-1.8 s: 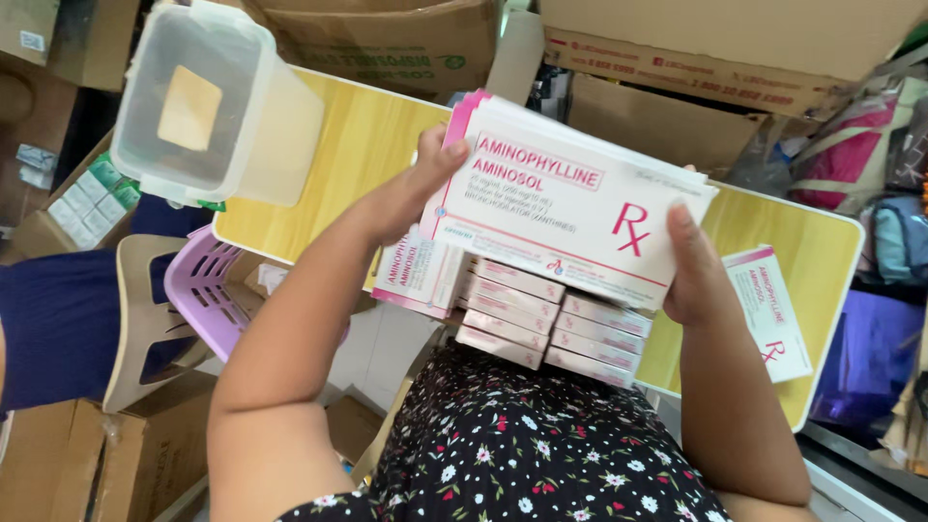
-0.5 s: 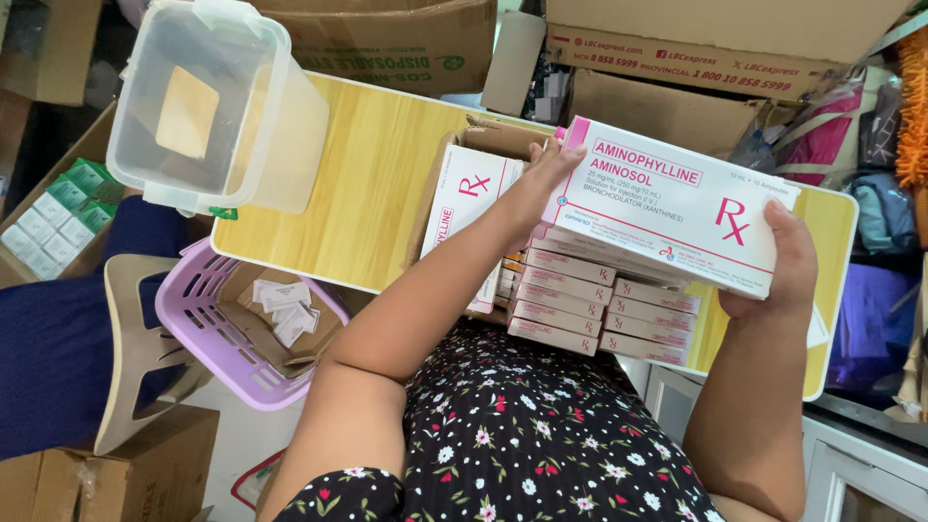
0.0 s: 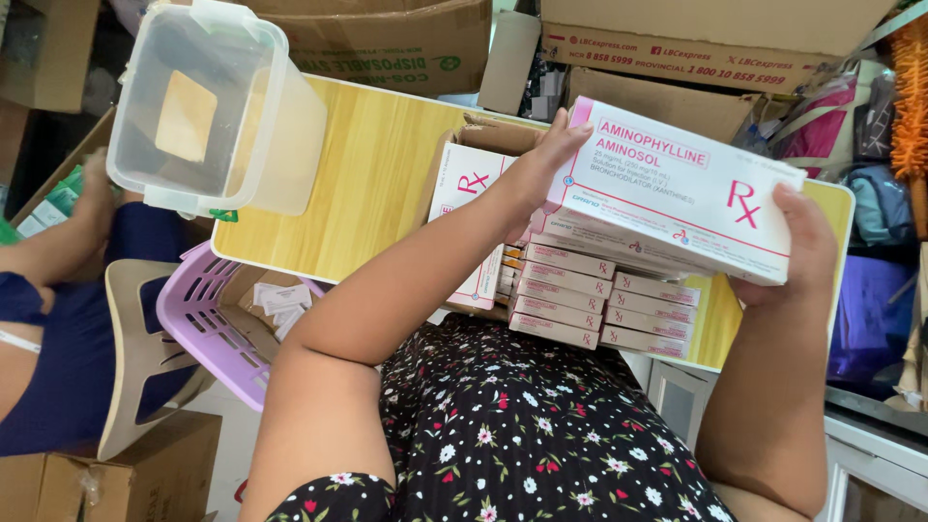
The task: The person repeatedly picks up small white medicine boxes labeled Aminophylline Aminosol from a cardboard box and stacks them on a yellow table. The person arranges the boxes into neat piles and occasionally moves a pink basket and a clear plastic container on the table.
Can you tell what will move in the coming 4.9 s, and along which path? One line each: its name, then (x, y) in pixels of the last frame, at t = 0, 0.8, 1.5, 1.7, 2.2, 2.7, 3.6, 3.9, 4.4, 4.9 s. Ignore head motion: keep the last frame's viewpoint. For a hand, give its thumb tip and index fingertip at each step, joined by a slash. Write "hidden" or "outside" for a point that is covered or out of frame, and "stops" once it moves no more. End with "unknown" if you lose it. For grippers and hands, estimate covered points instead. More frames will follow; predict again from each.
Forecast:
stack of white and pink Aminophylline boxes: (673, 193) (439, 217) (478, 211) stops
small stack of white and pink Aminophylline boxes: (789, 296) (789, 296) (789, 296) (789, 296) (789, 296) (789, 296) (829, 302) (809, 300) (741, 306) (754, 306)
left hand: (586, 127)/(559, 113) (405, 290)/(354, 270) (360, 208)/(367, 177) (408, 166)/(425, 138) (445, 141)/(462, 127) (602, 205)/(640, 106) (439, 139)/(418, 98) (414, 182)/(391, 154) (410, 182)/(394, 169) (746, 403)/(768, 352)
right hand: (785, 189)/(750, 170) (417, 129)/(413, 109) (481, 106)/(477, 44) (705, 81)/(702, 30) (758, 193)/(738, 169) (668, 261)/(754, 172) (739, 327)/(798, 315) (746, 313)/(773, 312) (689, 306)/(759, 315) (702, 305)/(746, 315)

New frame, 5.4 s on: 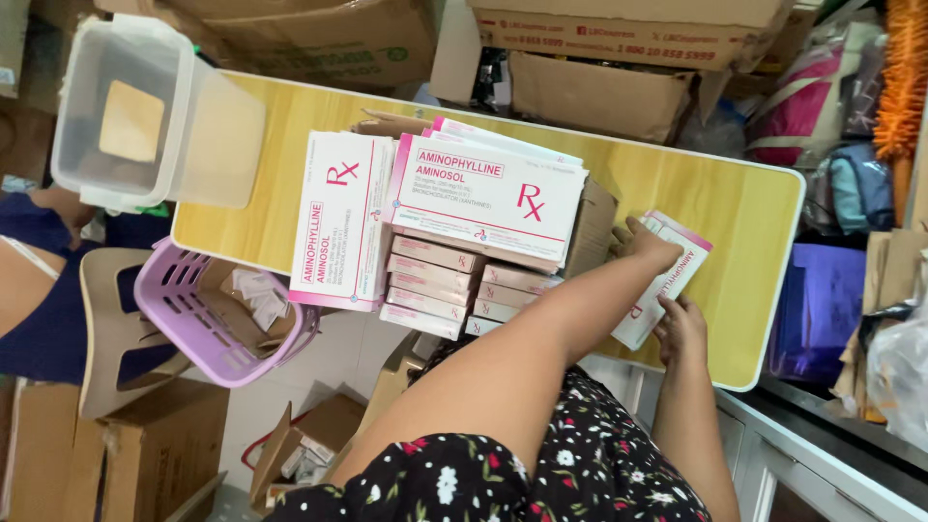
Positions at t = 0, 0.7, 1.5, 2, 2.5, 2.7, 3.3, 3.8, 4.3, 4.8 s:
stack of white and pink Aminophylline boxes: (339, 219) (339, 219) (339, 219) (339, 219) (339, 219) (339, 219) (339, 219) (339, 219) (318, 188) (444, 191)
small stack of white and pink Aminophylline boxes: (660, 278) (722, 279) (417, 280) (460, 260) (451, 261) (452, 260) (447, 274) (447, 274) (443, 269) (553, 306)
open cardboard box of medicine packs: (471, 225) (471, 225) (471, 225) (471, 225) (471, 225) (471, 225) (471, 225) (446, 226) (442, 216) (543, 244)
left hand: (684, 250)/(622, 212) (716, 273)/(653, 262) (322, 337)/(377, 302) (358, 271)/(404, 304) (188, 219)/(198, 178) (223, 175)/(223, 148) (271, 175)/(307, 146) (283, 151)/(327, 144) (335, 161)/(368, 161) (449, 169)/(472, 173)
right hand: (660, 284)/(665, 275) (724, 273)/(729, 258) (357, 283)/(355, 215) (369, 308)/(366, 227) (317, 296)/(307, 218) (321, 297)/(312, 215) (514, 248)/(554, 216) (579, 278)/(576, 262) (542, 276)/(543, 250) (672, 345)/(641, 314)

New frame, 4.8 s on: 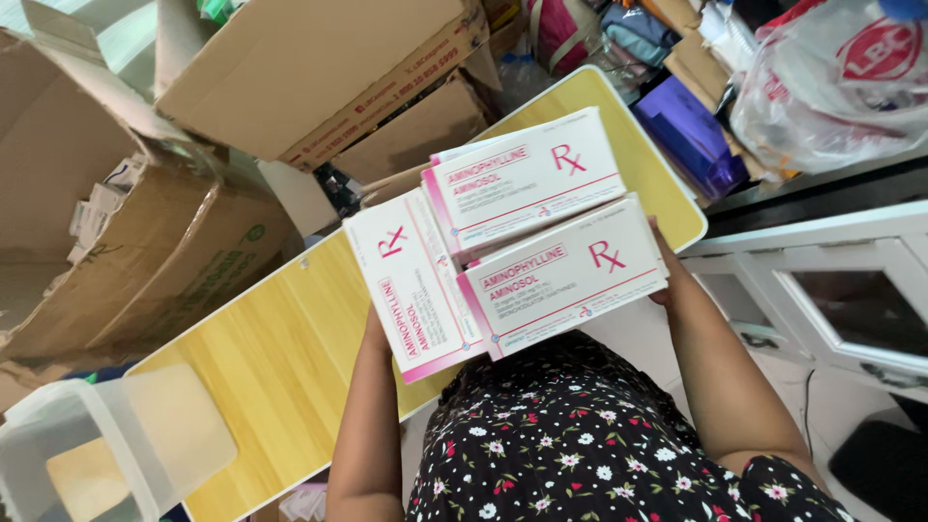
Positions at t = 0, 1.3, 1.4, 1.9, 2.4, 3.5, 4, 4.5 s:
stack of white and pink Aminophylline boxes: (412, 284) (534, 101) stops
small stack of white and pink Aminophylline boxes: (563, 276) (730, 146) (730, 146) hidden hidden hidden hidden hidden
open cardboard box of medicine packs: (505, 252) (568, 189) stops
pinkish-purple plastic basket: (297, 505) (297, 505) (297, 505) (297, 505) outside outside outside (319, 457)
left hand: (399, 268)/(414, 255) (506, 57)/(506, 70) (497, 97)/(497, 103) (402, 411)/(392, 410) outside outside outside outside
right hand: (656, 215)/(615, 222) (798, 223)/(761, 212) (766, 234)/(738, 231) (549, 267)/(553, 274) (419, 412)/(410, 406) (443, 383)/(436, 374) (417, 507)/(349, 474) (426, 313)/(396, 285)

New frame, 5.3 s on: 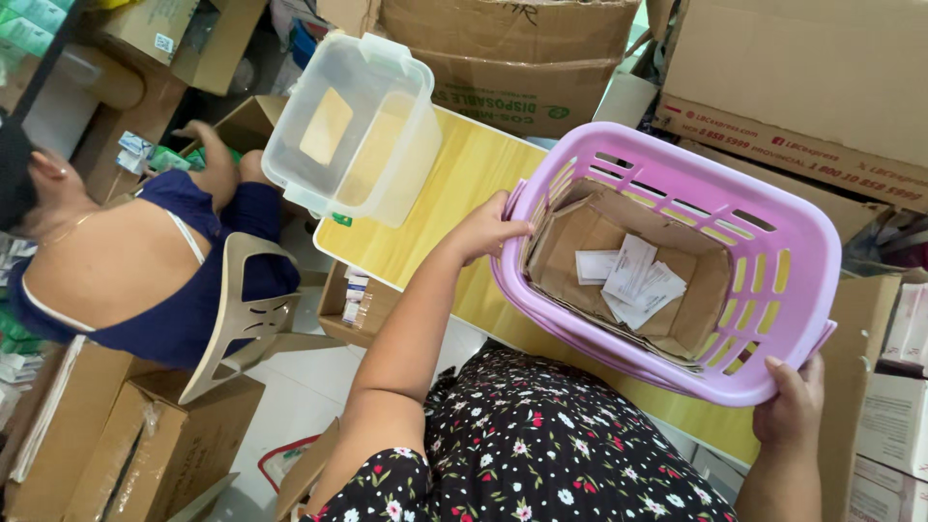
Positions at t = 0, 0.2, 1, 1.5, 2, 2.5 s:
pinkish-purple plastic basket: (667, 264) (668, 263) (721, 291) (737, 315) (735, 339) (779, 490)
clear plastic container: (355, 130) (355, 130) (519, 60) (743, 318) (738, 346) (781, 505)
left hand: (531, 229)/(520, 214) (496, 200)/(461, 164) (498, 239)/(510, 225) (615, 408)/(652, 372) (575, 260)/(569, 226) (654, 370)/(663, 343)
right hand: (776, 363)/(789, 330) (784, 362)/(807, 342) (788, 390)/(835, 392) (849, 466)/(833, 446) (746, 434)/(788, 447) outside

